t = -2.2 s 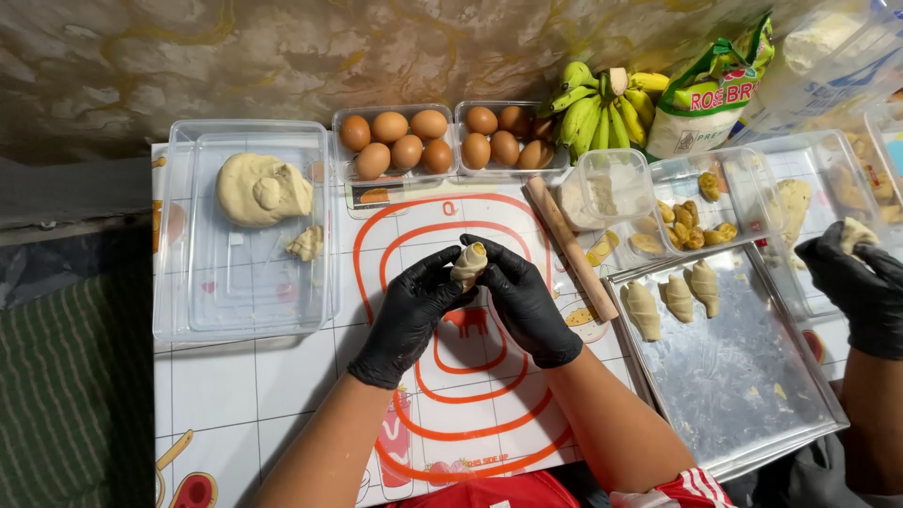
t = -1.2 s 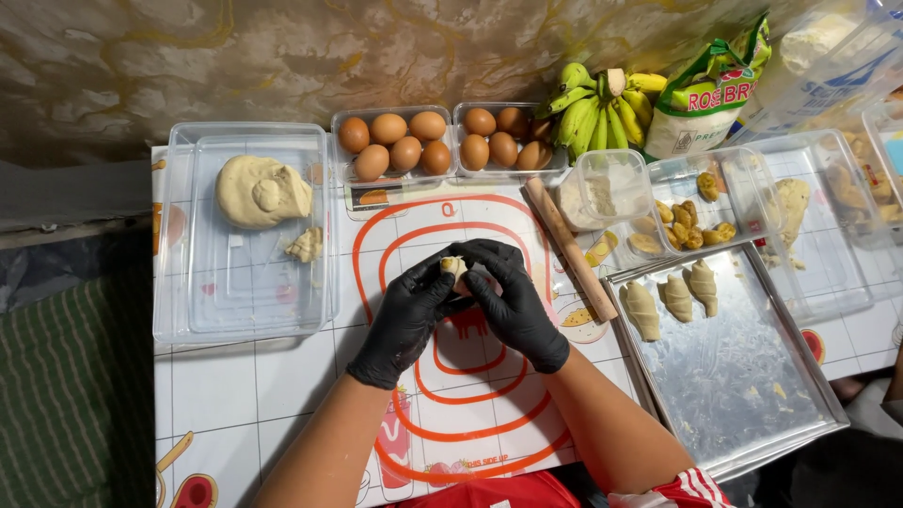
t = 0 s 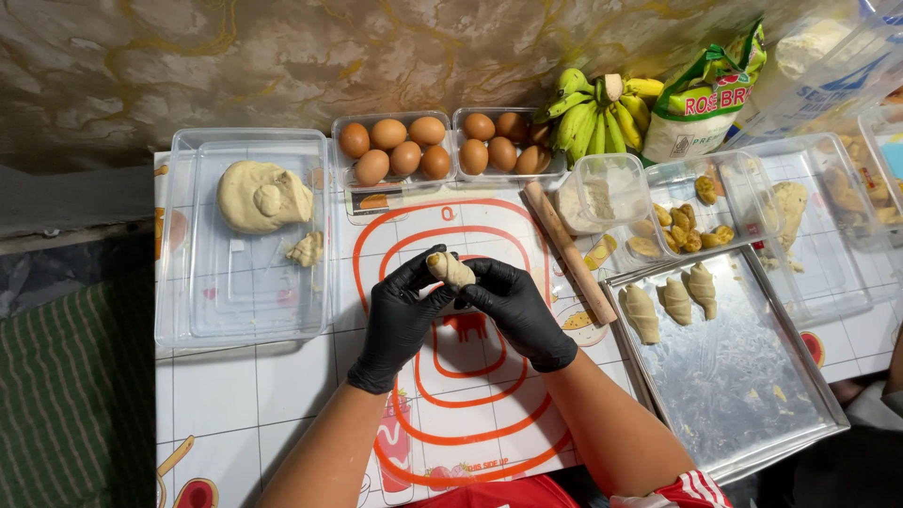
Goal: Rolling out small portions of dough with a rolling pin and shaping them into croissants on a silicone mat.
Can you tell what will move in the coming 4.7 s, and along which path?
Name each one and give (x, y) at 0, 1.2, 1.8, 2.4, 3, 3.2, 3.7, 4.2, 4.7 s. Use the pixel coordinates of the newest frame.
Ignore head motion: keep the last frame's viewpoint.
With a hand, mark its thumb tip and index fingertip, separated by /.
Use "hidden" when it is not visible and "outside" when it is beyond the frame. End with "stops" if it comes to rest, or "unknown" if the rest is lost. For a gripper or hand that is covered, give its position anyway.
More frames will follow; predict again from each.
left hand: (462, 286)/(448, 250) (437, 278)/(435, 256) (435, 272)/(432, 250) (447, 271)/(437, 245) (459, 274)/(456, 247) (448, 277)/(447, 256) (438, 269)/(449, 248) (448, 272)/(447, 252) (441, 262)/(441, 247)
right hand: (456, 288)/(448, 266) (449, 293)/(443, 273) (449, 291)/(447, 259) (448, 299)/(455, 238) (452, 294)/(447, 260) (446, 294)/(438, 269) (450, 287)/(438, 263) (454, 288)/(445, 273) (450, 290)/(448, 282)

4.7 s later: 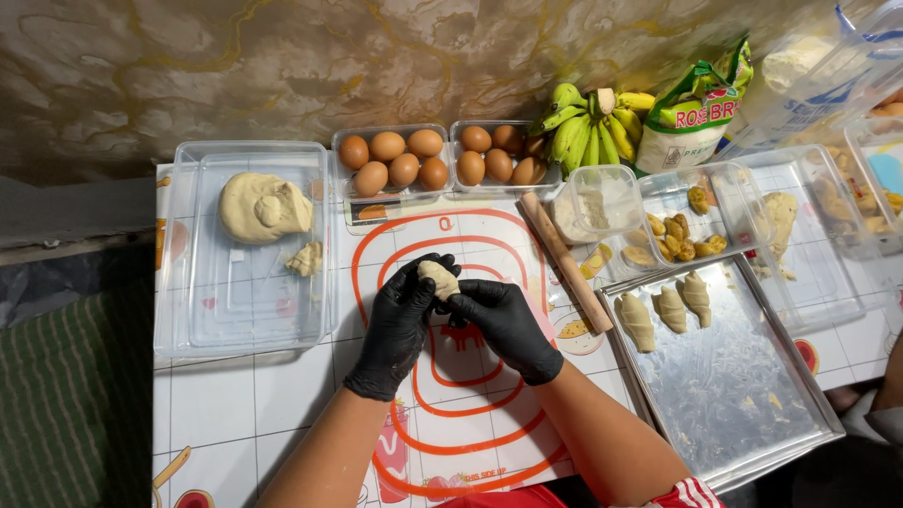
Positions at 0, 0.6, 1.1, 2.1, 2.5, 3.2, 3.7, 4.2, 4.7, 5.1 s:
left hand: (437, 272)/(437, 256) (434, 275)/(440, 258) (416, 274)/(438, 262) (450, 284)/(440, 255) (450, 283)/(447, 259) (443, 285)/(444, 260) (438, 281)/(436, 263) (439, 282)/(437, 263) (420, 276)/(425, 260) (432, 278)/(433, 255)
right hand: (446, 299)/(444, 292) (435, 304)/(436, 270) (442, 302)/(451, 258) stops

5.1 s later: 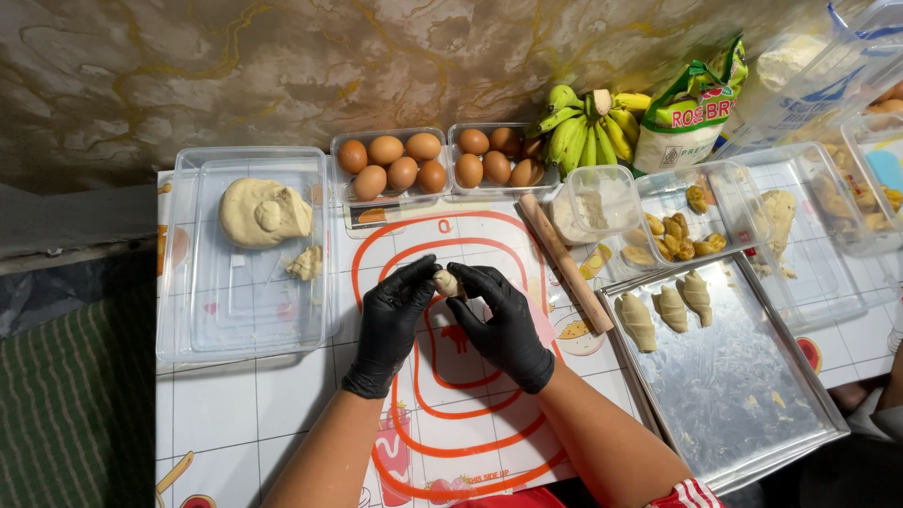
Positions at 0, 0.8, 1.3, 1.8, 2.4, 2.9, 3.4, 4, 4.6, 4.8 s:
croissant-shaped dough roll: (446, 284) (452, 283) (459, 281) (705, 286) (725, 278) stops
pink dough scraper: hidden hidden hidden (519, 322) (519, 322) (519, 322) (511, 314) (497, 307) stops
small ragged dough scrap: (305, 264) (305, 264) (305, 264) (305, 264) (305, 264) (305, 264) (305, 264) (308, 257) (264, 252) (300, 289)
left hand: (431, 282)/(432, 259) (433, 281)/(428, 253) (402, 270)/(404, 241) (413, 280)/(419, 256) (416, 281)/(419, 254) (414, 281)/(418, 254) (454, 295)/(446, 270) (308, 270)/(312, 245) (263, 247)/(273, 213) (296, 247)/(318, 251)
right hand: (448, 296)/(452, 260) (452, 296)/(456, 258) (471, 292)/(452, 263) (691, 299)/(704, 272) (717, 290)/(741, 270) (748, 306)/(768, 275) (500, 351)/(541, 291) (487, 345)/(516, 280) stops

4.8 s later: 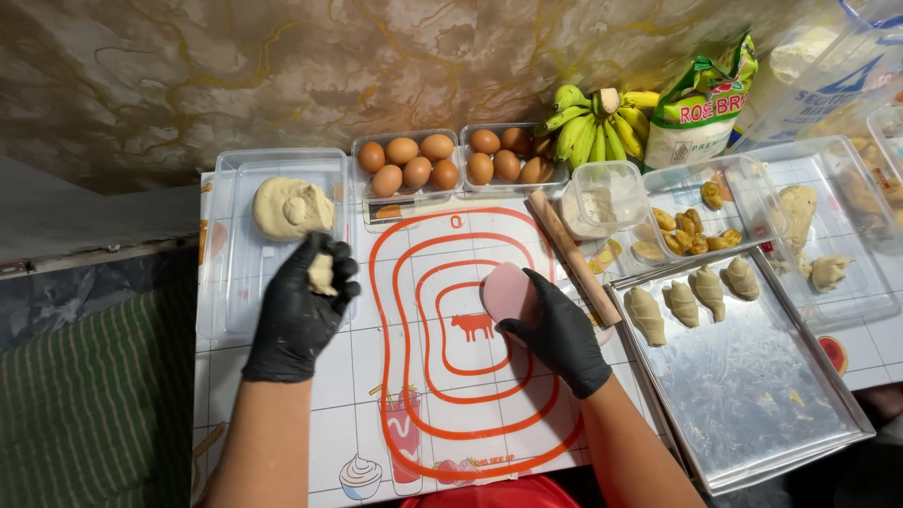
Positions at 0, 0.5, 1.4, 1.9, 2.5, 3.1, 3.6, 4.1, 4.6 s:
pink dough scraper: (509, 295) (553, 274) (541, 275) (540, 275) (539, 275) (537, 277) (366, 217) (281, 198) (270, 178)
small ragged dough scrap: (322, 274) (427, 307) hidden hidden hidden hidden hidden hidden hidden
left hand: (318, 235)/(338, 239) (408, 249)/(417, 301) (318, 251)/(310, 165) (337, 212)/(324, 201) (326, 195)/(296, 169) (285, 160)/(277, 184) (257, 161)/(278, 151) (228, 169)/(258, 148) (202, 168)/(242, 143)
right hand: (498, 328)/(527, 269) (545, 298)/(582, 253) (533, 297)/(568, 251) (530, 295)/(567, 249) (527, 294)/(564, 250) (527, 294)/(563, 248) (360, 220)/(386, 192) (284, 200)/(306, 174) (267, 194)/(291, 162)

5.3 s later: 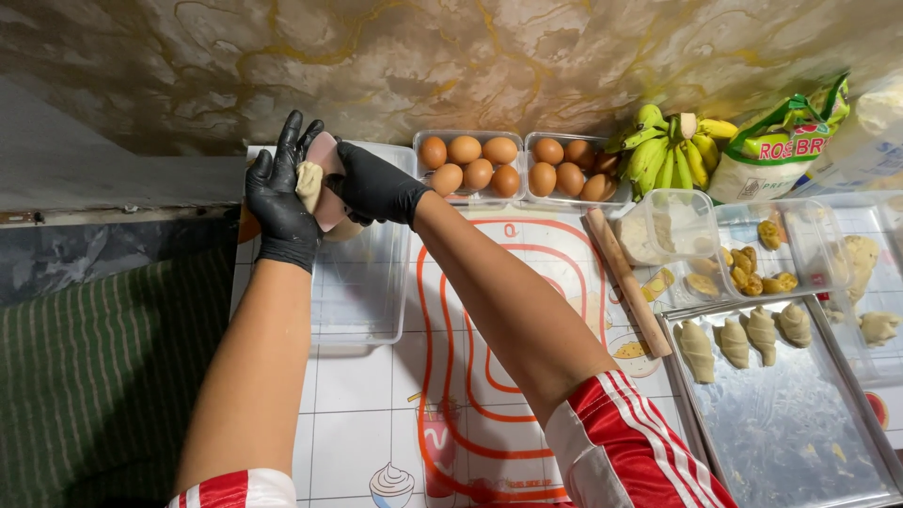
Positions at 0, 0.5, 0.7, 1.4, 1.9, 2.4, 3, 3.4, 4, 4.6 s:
pink dough scraper: (326, 181) (335, 211) (336, 218) (341, 167) (333, 186) (352, 179) (504, 282) (606, 333) (619, 333) (619, 333)
small smooth dough portion: (309, 183) (311, 191) (312, 193) (313, 185) (311, 190) (310, 183) (287, 238) (471, 305) (508, 304) (512, 293)
left hand: (261, 140)/(299, 106) (263, 147)/(317, 125) (257, 144)/(326, 127) (253, 147)/(304, 138) (251, 141)/(300, 112) (315, 155)/(319, 140) (269, 160)/(302, 196) (448, 285)/(468, 278) (511, 308)/(511, 279) (514, 309)/(500, 270)
right hand: (330, 176)/(335, 178) (334, 203)/(345, 210) (335, 211)/(353, 218) (346, 159)/(365, 163) (333, 181)/(344, 184) (358, 166)/(374, 181) (517, 277)/(527, 280) (624, 345)/(653, 314) (516, 315)/(515, 285) (516, 299)/(516, 280)

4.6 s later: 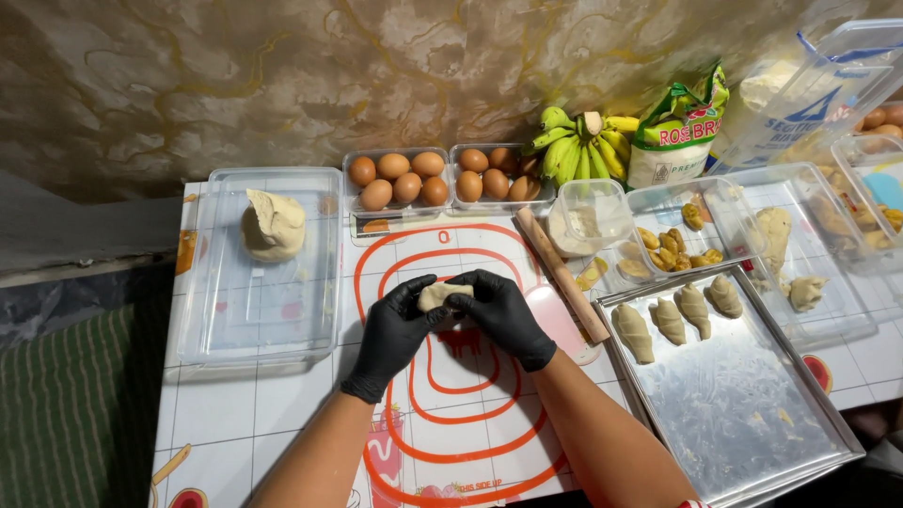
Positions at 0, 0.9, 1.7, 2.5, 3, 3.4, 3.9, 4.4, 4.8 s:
small smooth dough portion: (442, 295) (429, 301) (440, 298) (445, 300) (452, 303) (452, 305) (436, 302) (436, 304) (438, 317)
left hand: (444, 310)/(429, 275) (429, 295)/(436, 291) (433, 292)/(437, 321) (444, 302)/(442, 320) (471, 317)/(452, 312) (447, 309)/(448, 319) (423, 290)/(441, 286) (437, 297)/(447, 295) (425, 296)/(428, 310)
right hand: (444, 299)/(445, 283) (429, 301)/(440, 289) (444, 298)/(445, 311) (460, 275)/(456, 290) (451, 277)/(450, 293) (455, 281)/(454, 268) (446, 324)/(425, 310) (436, 298)/(445, 298) (455, 297)/(433, 293)

